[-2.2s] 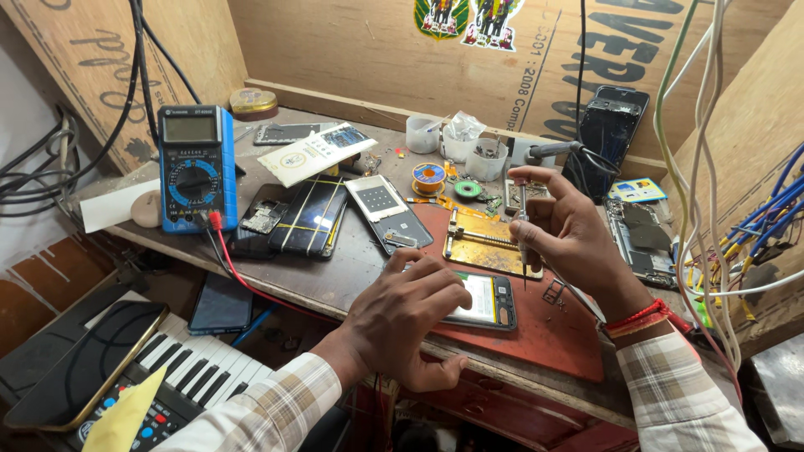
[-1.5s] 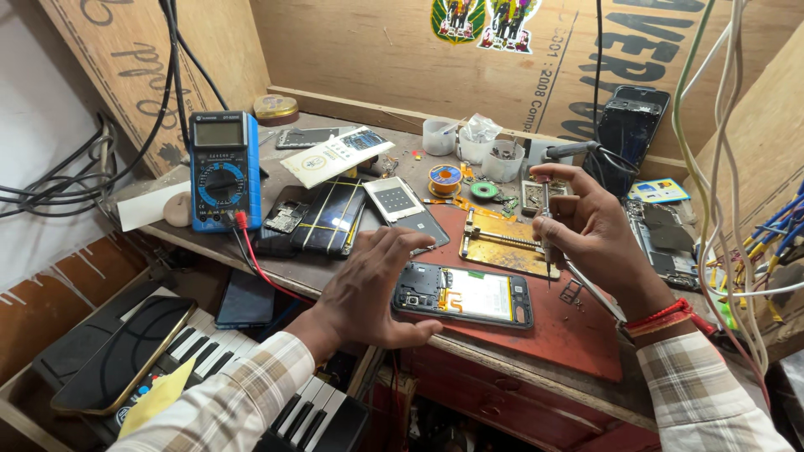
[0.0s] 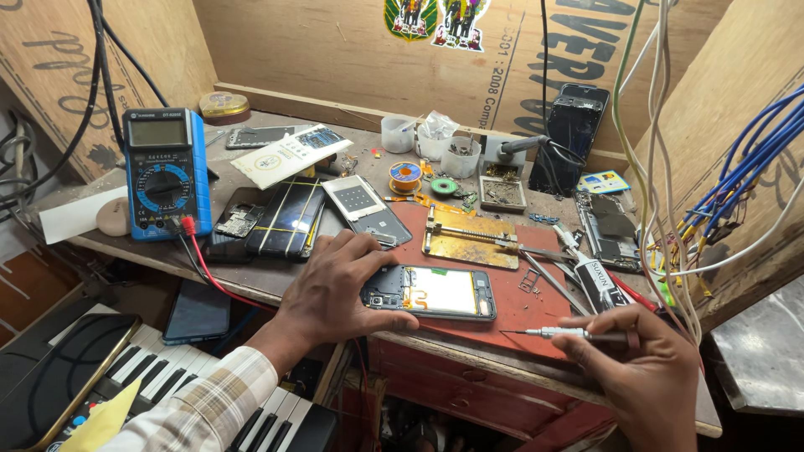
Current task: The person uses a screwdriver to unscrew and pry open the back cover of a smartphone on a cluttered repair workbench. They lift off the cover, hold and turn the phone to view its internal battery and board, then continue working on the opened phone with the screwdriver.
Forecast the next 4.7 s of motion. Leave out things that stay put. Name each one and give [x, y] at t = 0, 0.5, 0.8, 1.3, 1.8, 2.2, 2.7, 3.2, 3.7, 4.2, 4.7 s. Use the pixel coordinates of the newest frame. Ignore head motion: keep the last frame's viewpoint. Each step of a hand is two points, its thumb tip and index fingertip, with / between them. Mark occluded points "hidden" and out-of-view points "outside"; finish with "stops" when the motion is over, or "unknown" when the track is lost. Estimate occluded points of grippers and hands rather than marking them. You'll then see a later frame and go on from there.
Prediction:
smartphone with exposed battery: [428, 293] [428, 287] [429, 287] [429, 265] [458, 252] [485, 250] [490, 267] [496, 285] [496, 290] [501, 275] [474, 279]
silver precision screwdriver: [568, 334] [570, 321] [531, 317] [518, 260] [567, 252] [575, 261] [576, 280] [586, 287] [590, 290] [596, 272] [584, 276]
left hand: [413, 331]/[390, 260] [410, 310]/[392, 259] [412, 305]/[393, 257] [405, 296]/[383, 255] [431, 278]/[410, 226] [480, 260]/[478, 236] [475, 282]/[458, 248] [484, 299]/[463, 285] [488, 306]/[455, 299] [486, 292]/[473, 266] [444, 283]/[430, 261]
right hand: [576, 340]/[591, 337] [572, 331]/[566, 300] [497, 318]/[500, 288] [492, 266]/[490, 247] [524, 228]/[529, 216] [504, 258]/[524, 215] [504, 287]/[512, 248] [507, 304]/[519, 260] [510, 311]/[521, 268] [516, 286]/[529, 256] [513, 301]/[518, 272]

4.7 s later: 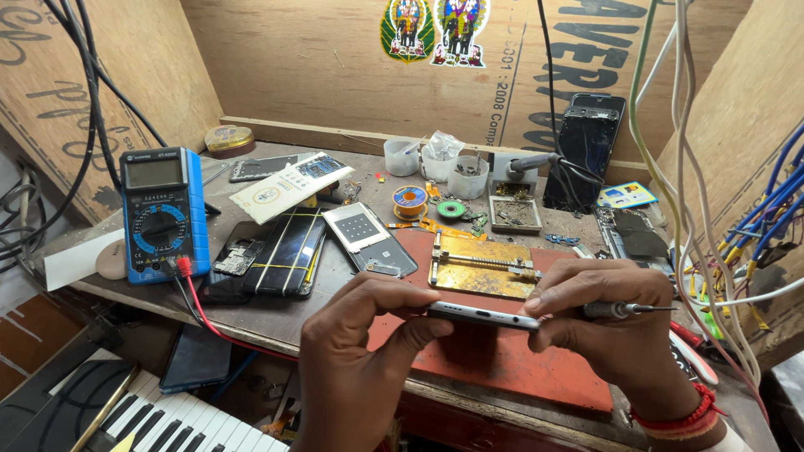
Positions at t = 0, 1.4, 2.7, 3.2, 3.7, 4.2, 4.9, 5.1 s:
smartphone with exposed battery: [484, 316] [478, 420] [493, 395] [516, 417] [513, 420] outside outside outside
silver precision screwdriver: [609, 310] [630, 293] [603, 425] [627, 448] outside outside outside outside
left hand: [448, 323]/[432, 299] outside [464, 433]/[467, 447] [474, 450]/outside [466, 449]/[467, 435] [446, 450]/outside outside outside
right hand: [529, 339]/[534, 306] [557, 281]/[559, 280] [538, 413]/[534, 393] [560, 435]/[550, 420] [557, 442]/[547, 425] outside outside outside

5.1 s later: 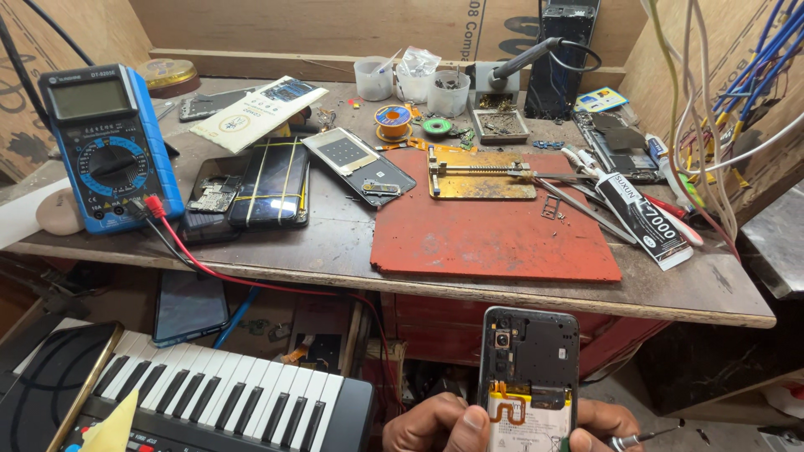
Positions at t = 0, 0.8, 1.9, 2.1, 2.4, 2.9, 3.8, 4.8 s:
smartphone with exposed battery: [529, 404] [533, 409] [533, 413] [532, 413] [525, 410] [516, 396] [505, 355] [487, 372]
silver precision screwdriver: [624, 443] hidden outside outside outside [621, 446] [600, 385] [589, 435]
left hand: [473, 408]/[473, 439] [475, 421]/[472, 443] [475, 425]/[474, 446] [475, 422]/[475, 447] [470, 415]/[473, 441] [463, 404]/[473, 416] [530, 434]/[464, 334] outside/[505, 357]
right hand: [577, 429]/[553, 411] [581, 433]/[556, 416] [585, 438]/[559, 423] [585, 440]/[560, 424] [582, 435]/[552, 412] [582, 421]/[544, 394] [546, 362]/[524, 346] [511, 432]/[501, 358]

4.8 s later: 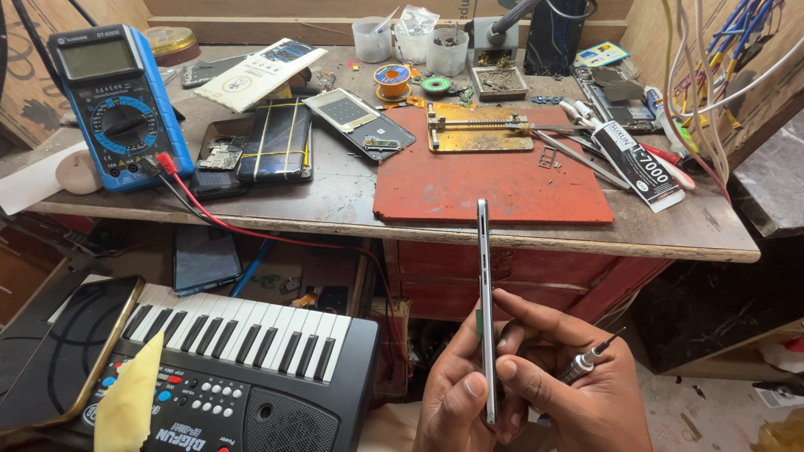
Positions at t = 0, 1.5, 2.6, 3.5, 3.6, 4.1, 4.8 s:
smartphone with exposed battery: [486, 314] [487, 324] [490, 324] [490, 325] [490, 325] [482, 330] [476, 330]
silver precision screwdriver: [580, 365] [583, 378] [586, 377] [586, 377] [586, 377] [586, 390] [579, 390]
left hand: [467, 376]/[504, 303] [490, 391]/[477, 291] [491, 387]/[469, 290] [443, 363]/[478, 295] [441, 359]/[477, 296] [431, 377]/[494, 295] [438, 367]/[493, 301]
right hand: [508, 365]/[499, 302] [510, 382]/[503, 325] [519, 378]/[514, 325] [515, 385]/[515, 332] [516, 387]/[514, 334] [534, 375]/[507, 350] [526, 373]/[503, 353]

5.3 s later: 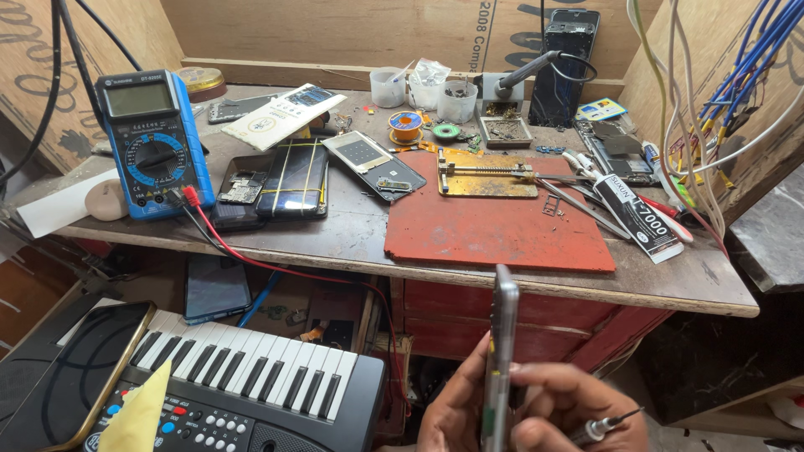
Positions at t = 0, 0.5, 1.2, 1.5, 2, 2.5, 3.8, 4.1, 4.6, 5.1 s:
smartphone with exposed battery: [500, 368] [556, 361] [612, 355] [648, 401] [657, 403] [645, 403] [673, 409] [663, 412] [646, 416] [631, 411]
silver precision screwdriver: [593, 431] [647, 389] [697, 422] hidden hidden hidden hidden hidden hidden hidden
left hand: [430, 404]/[494, 336] [526, 419]/[506, 341] [509, 400]/[490, 395] [522, 402]/[501, 387] [548, 405]/[514, 397] [541, 407]/[507, 402] [586, 432]/[539, 411] [577, 427]/[536, 407] [545, 425]/[528, 406] [538, 432]/[522, 417]
right hand: [527, 424]/[522, 370] [601, 356]/[580, 330] [660, 375]/[657, 346] [673, 389]/[631, 336] [704, 407]/[617, 344] [649, 410]/[604, 348] [683, 416]/[679, 354] [674, 399]/[653, 355] [693, 416]/[636, 366] [671, 407]/[624, 364]

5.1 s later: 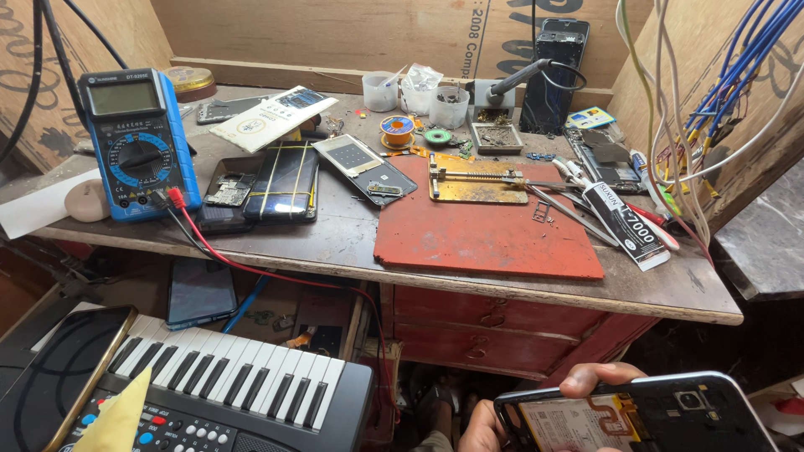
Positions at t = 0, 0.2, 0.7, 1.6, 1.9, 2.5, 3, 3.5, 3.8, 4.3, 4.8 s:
smartphone with exposed battery: [619, 418] [622, 420] [623, 416] [652, 398] [647, 399] [639, 398] [626, 409] [627, 399] [612, 354] [450, 199] [447, 215]
silver precision screwdriver: hidden hidden hidden hidden hidden hidden hidden hidden hidden [552, 197] [531, 235]
left hand: [527, 439]/[511, 424] [525, 437]/[512, 425] [520, 435]/[512, 424] [531, 413]/[536, 407] [529, 414]/[534, 404] [510, 405]/[512, 430] [492, 401]/[496, 415] [492, 397]/[500, 424] [524, 387]/[533, 376] [417, 228]/[428, 226] [423, 240]/[425, 240]
right hand: [658, 414]/[612, 370] [646, 416]/[609, 367] [629, 428]/[613, 368] [719, 398]/[642, 337] [726, 396]/[637, 339] [696, 409]/[608, 345] [650, 424]/[587, 350] [638, 416]/[587, 341] [679, 326]/[606, 291] [549, 202]/[533, 183] [534, 240]/[524, 213]

